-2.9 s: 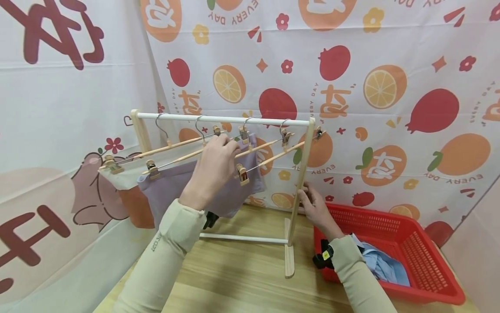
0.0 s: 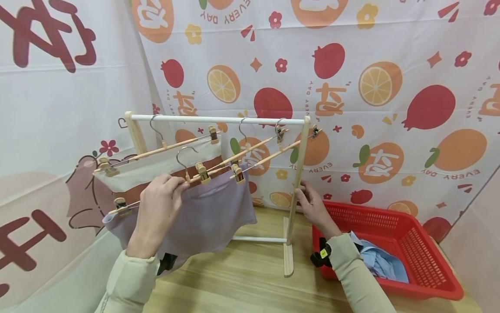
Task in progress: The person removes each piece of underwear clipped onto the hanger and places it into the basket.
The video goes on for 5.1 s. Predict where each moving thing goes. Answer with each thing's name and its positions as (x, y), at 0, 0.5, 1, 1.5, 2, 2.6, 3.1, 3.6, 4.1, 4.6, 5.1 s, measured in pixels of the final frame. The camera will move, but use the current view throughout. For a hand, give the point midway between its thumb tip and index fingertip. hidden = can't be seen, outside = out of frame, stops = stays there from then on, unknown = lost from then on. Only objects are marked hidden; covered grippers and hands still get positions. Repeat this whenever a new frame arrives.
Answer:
wooden clip hanger: (188, 181) (190, 197) (200, 214) (215, 222) (230, 223) (248, 224) (258, 223) (265, 225) (271, 224) (273, 226) (276, 228)
lavender underwear: (192, 220) (192, 233) (202, 251) (219, 256) (237, 262) (253, 262) (264, 264) (271, 267) (275, 265) (276, 268) (278, 270)
left hand: (172, 184) (173, 201) (184, 215) (199, 224) (217, 225) (234, 226) (243, 226) (250, 227) (257, 227) (258, 228) (260, 230)
right hand: (282, 186) (282, 187) (282, 187) (282, 186) (293, 181) (299, 197) (307, 224) (317, 228) (326, 231) (328, 235) (330, 239)

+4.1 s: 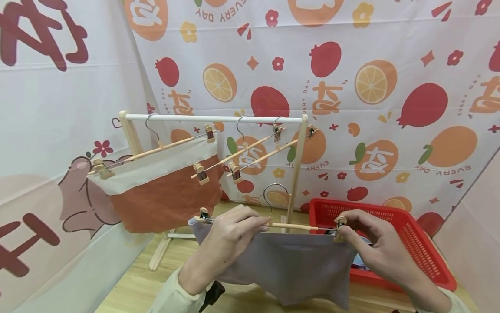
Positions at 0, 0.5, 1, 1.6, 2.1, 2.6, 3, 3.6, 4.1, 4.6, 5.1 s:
wooden clip hanger: (270, 223) (272, 225) (276, 227) (277, 227) (278, 227) (279, 229) (279, 229) (280, 227) (282, 228) stops
lavender underwear: (275, 264) (276, 267) (278, 269) (279, 270) (279, 271) (249, 284) (231, 279) (240, 285) stops
left hand: (256, 226) (258, 227) (260, 229) (261, 229) (262, 230) (264, 232) (264, 232) (265, 230) (267, 231) (268, 233) (269, 235)
right hand: (325, 229) (327, 233) (329, 237) (331, 238) (332, 238) (334, 239) (333, 237) (332, 220) (295, 228) (280, 236) (282, 238)

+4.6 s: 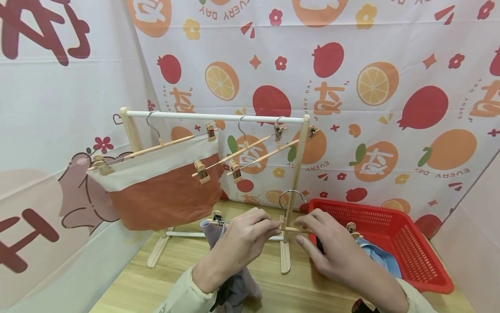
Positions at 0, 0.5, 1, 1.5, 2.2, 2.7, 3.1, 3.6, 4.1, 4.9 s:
wooden clip hanger: (283, 228) (284, 229) (286, 229) (294, 224) (304, 223) stops
lavender underwear: (241, 283) (240, 283) (240, 282) (241, 274) (241, 268) (239, 270) (239, 271) (240, 272) (242, 273) (246, 289)
left hand: (268, 232) (269, 234) (271, 234) (250, 211) (230, 210) (231, 211) (231, 212) (232, 213) (233, 213) (238, 202)
right hand: (281, 235) (282, 237) (284, 236) (292, 233) (301, 232) stops

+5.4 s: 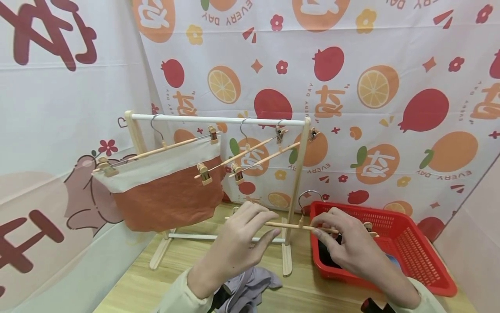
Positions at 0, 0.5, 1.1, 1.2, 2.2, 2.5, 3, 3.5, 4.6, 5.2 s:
wooden clip hanger: (301, 226) (296, 230) (293, 231) (292, 231) (286, 227) (284, 225) (283, 224) (283, 225) (282, 222) (282, 221)
lavender underwear: (247, 290) (247, 290) (247, 290) (247, 290) (247, 290) (247, 290) (247, 290) (239, 284) (238, 278) (266, 244)
left hand: (267, 226) (274, 234) (271, 235) (270, 235) (265, 230) (262, 228) (260, 228) (263, 227) (262, 226) (260, 224)
right hand: (299, 235) (294, 238) (290, 238) (290, 238) (283, 255) (265, 277) (240, 287) (227, 289) (230, 287) (256, 254)

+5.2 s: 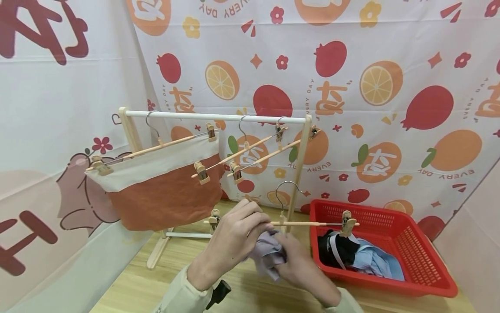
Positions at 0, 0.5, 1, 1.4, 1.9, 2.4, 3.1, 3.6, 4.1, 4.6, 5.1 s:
wooden clip hanger: (282, 223) (282, 222) (281, 224) (279, 224) (280, 223) (277, 223) (269, 220) (265, 217) (245, 204) (205, 181) (173, 160)
lavender underwear: (266, 254) (329, 224) (368, 221) (374, 230) (390, 247) stops
left hand: (259, 226) (259, 226) (259, 227) (256, 227) (257, 227) (254, 227) (248, 224) (242, 223) (223, 211) (185, 185) (149, 166)
right hand: (255, 255) (312, 224) (359, 218) (367, 228) (371, 222) (338, 201) (289, 186) (281, 185) stops

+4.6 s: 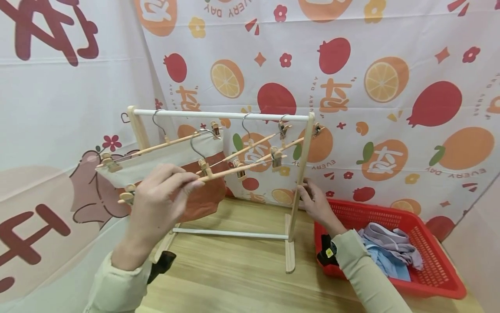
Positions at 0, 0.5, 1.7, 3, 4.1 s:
wooden clip hanger: (209, 177) (178, 157) (208, 142) (225, 148) (224, 148)
left hand: (189, 181) (155, 163) (188, 144) (203, 152) (150, 133)

